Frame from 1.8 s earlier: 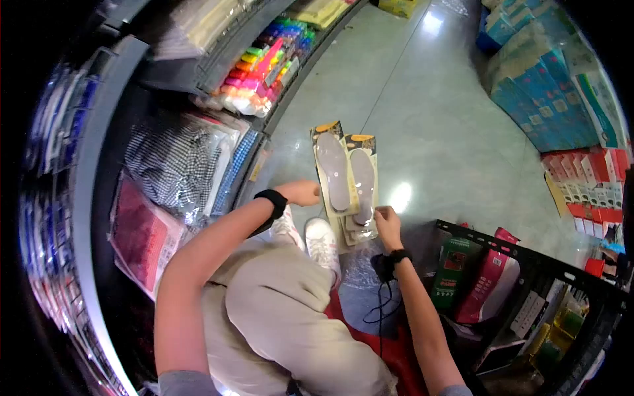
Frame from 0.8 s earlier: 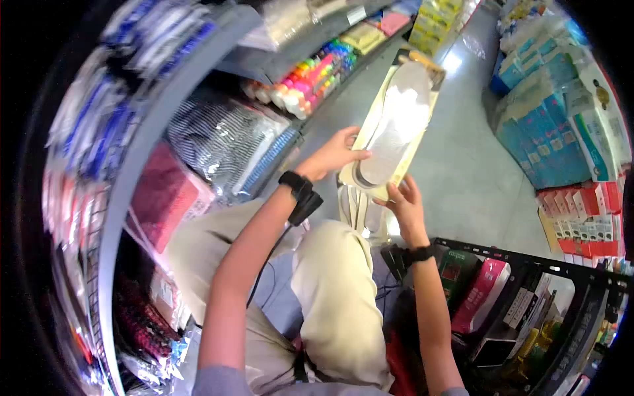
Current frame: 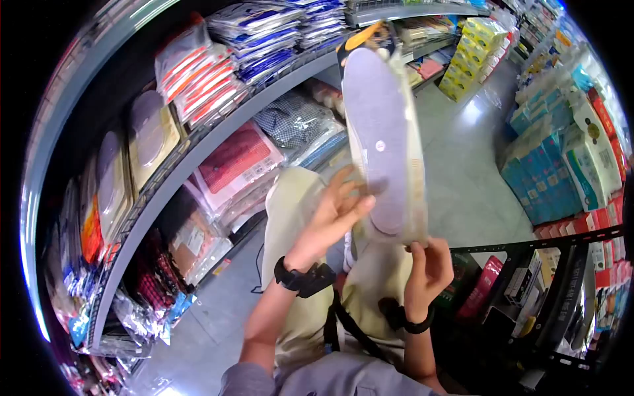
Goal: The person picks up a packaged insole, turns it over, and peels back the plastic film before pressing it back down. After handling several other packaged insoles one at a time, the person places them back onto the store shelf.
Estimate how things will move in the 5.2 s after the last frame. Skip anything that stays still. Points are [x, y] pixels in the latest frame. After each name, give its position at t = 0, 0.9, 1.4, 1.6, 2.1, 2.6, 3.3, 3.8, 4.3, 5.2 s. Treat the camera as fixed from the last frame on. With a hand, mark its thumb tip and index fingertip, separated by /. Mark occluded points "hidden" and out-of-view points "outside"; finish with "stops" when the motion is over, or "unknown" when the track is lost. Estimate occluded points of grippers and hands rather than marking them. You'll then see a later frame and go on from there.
packaged grey insole: [383, 139] [350, 231] [357, 215] [364, 218] [372, 218] [377, 220] [357, 222] [361, 224] [360, 223] [357, 215]
left hand: [368, 202]/[358, 171] [313, 205]/[359, 237] [271, 214]/[293, 190] [280, 218]/[297, 194] [296, 221]/[292, 193] [291, 223]/[291, 198] [276, 210]/[282, 203] [286, 222]/[293, 209] [283, 220]/[282, 206] [279, 220]/[270, 215]
right hand: [415, 244]/[420, 239] [425, 203]/[449, 179] [434, 205]/[440, 196] [445, 207]/[439, 208] [455, 214]/[449, 218] [472, 223]/[463, 223] [443, 231]/[432, 224] [449, 233]/[440, 224] [447, 231]/[440, 232] [457, 236]/[463, 225]

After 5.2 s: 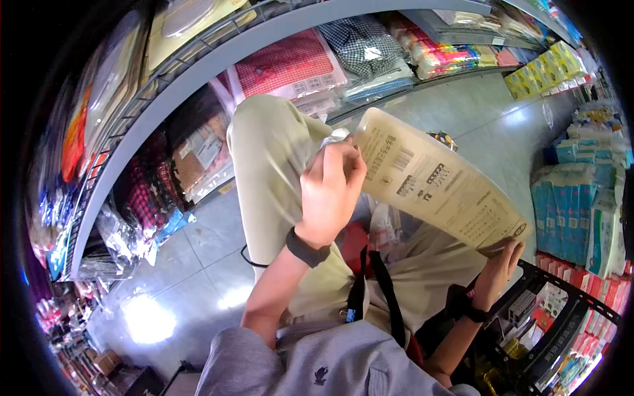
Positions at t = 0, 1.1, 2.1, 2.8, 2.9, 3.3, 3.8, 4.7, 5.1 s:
packaged grey insole: [439, 183] [484, 193] [445, 188] [329, 186] [319, 182] [290, 218] [285, 247] [296, 238] [296, 220]
left hand: [355, 158]/[348, 148] [421, 242]/[454, 213] [316, 183]/[322, 167] [186, 211]/[189, 192] [184, 216]/[188, 194] [167, 223]/[176, 204] [173, 230]/[181, 210] [173, 221]/[180, 197] [152, 234]/[150, 204]
right hand: [513, 245]/[517, 235] [494, 213]/[483, 200] [510, 218]/[545, 201] [453, 193]/[476, 169] [436, 188]/[455, 162] [441, 232]/[426, 202] [406, 269]/[384, 247] [436, 257]/[450, 235] [432, 252]/[425, 235]

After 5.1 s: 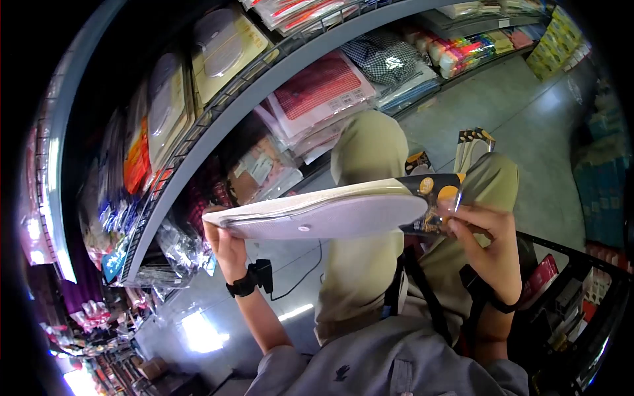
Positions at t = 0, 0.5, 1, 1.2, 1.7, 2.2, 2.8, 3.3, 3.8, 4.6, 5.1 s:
packaged grey insole: [335, 211] [340, 233] [348, 225] [345, 207] [348, 201] [354, 199] [378, 182] [391, 195] [405, 202] [405, 195] [409, 198]
left hand: [214, 233]/[211, 211] [210, 233]/[217, 209] [221, 213]/[230, 195] [225, 203]/[232, 194] [245, 192]/[255, 177] [253, 210]/[254, 180] [306, 216]/[267, 170] [319, 225]/[276, 170] [332, 231]/[291, 172] [324, 214]/[289, 169] [332, 222]/[292, 172]
right hand: [456, 230]/[446, 214] [462, 271]/[448, 231] [459, 274]/[447, 234] [477, 250]/[456, 209] [502, 199]/[464, 186] [501, 180]/[467, 171] [533, 198]/[494, 171] [562, 256]/[521, 201] [561, 250]/[514, 205] [551, 218]/[518, 196] [552, 208]/[520, 195]

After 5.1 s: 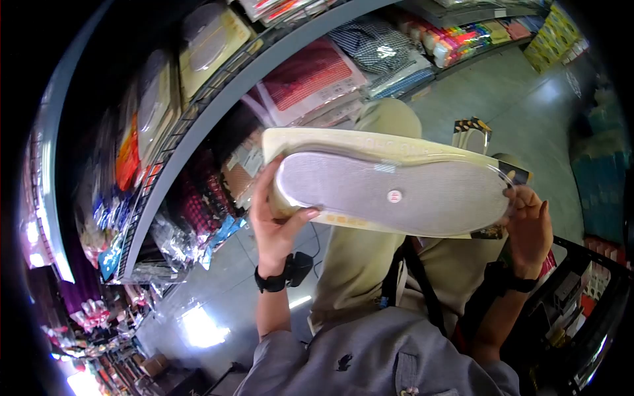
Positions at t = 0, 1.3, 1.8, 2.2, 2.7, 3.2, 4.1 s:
packaged grey insole: [396, 186] [406, 194] [407, 197] [415, 188] [409, 190] [415, 194] [408, 206]
left hand: [318, 212]/[276, 162] [338, 213]/[332, 171] [342, 227]/[307, 165] [348, 220]/[299, 151] [339, 222]/[295, 151] [339, 227]/[291, 156] [329, 236]/[280, 165]
right hand: [549, 199]/[516, 184] [535, 222]/[530, 201] [522, 199]/[517, 186] [517, 199]/[513, 190] [525, 210]/[518, 177] [542, 219]/[530, 187] [537, 224]/[522, 194]

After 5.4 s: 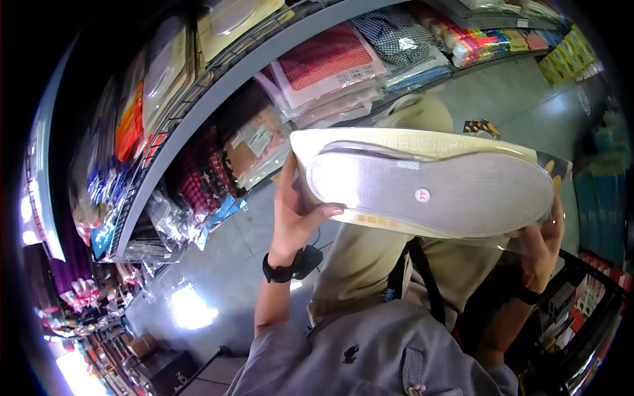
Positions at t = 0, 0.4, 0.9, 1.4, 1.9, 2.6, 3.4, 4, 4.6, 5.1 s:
packaged grey insole: [428, 186] [434, 185] [443, 180] [458, 180] [475, 181] [443, 128] [429, 148] [429, 164] [429, 171] [424, 173]
left hand: [344, 212]/[298, 143] [354, 218]/[324, 149] [361, 216]/[337, 150] [349, 211]/[319, 157] [367, 212]/[347, 171] [416, 147]/[414, 103] [414, 189]/[391, 142] [418, 200]/[398, 157] [413, 201]/[391, 162] [418, 200]/[400, 164]
right hand: [531, 220]/[545, 182] [543, 209]/[559, 171] [540, 204]/[548, 183] [542, 214]/[542, 194] [555, 200]/[551, 183] [570, 158]/[584, 131] [489, 211]/[499, 198] [490, 215]/[492, 204] [482, 217]/[482, 211] [467, 213]/[469, 200]

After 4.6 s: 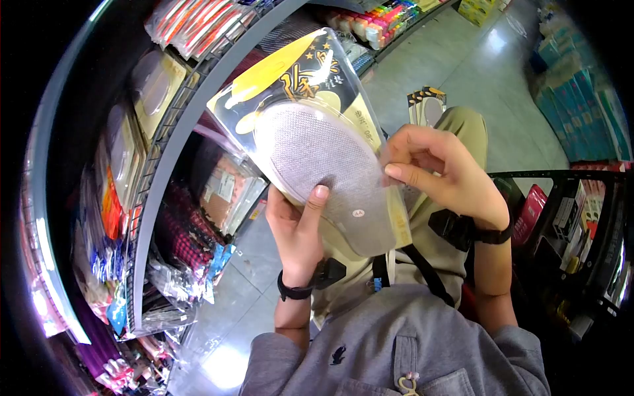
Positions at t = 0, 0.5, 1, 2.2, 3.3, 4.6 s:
packaged grey insole: [325, 153] [331, 157] [349, 157] [389, 131] [353, 137] [339, 138]
left hand: [325, 184]/[299, 161] [334, 182]/[311, 159] [345, 174]/[326, 152] [368, 162]/[362, 125] [350, 159]/[334, 135] [384, 164]/[317, 145]
right hand: [391, 169]/[393, 164] [385, 173]/[386, 161] [406, 171]/[408, 163] [455, 197]/[461, 157] [423, 183]/[421, 164] [419, 173]/[416, 150]

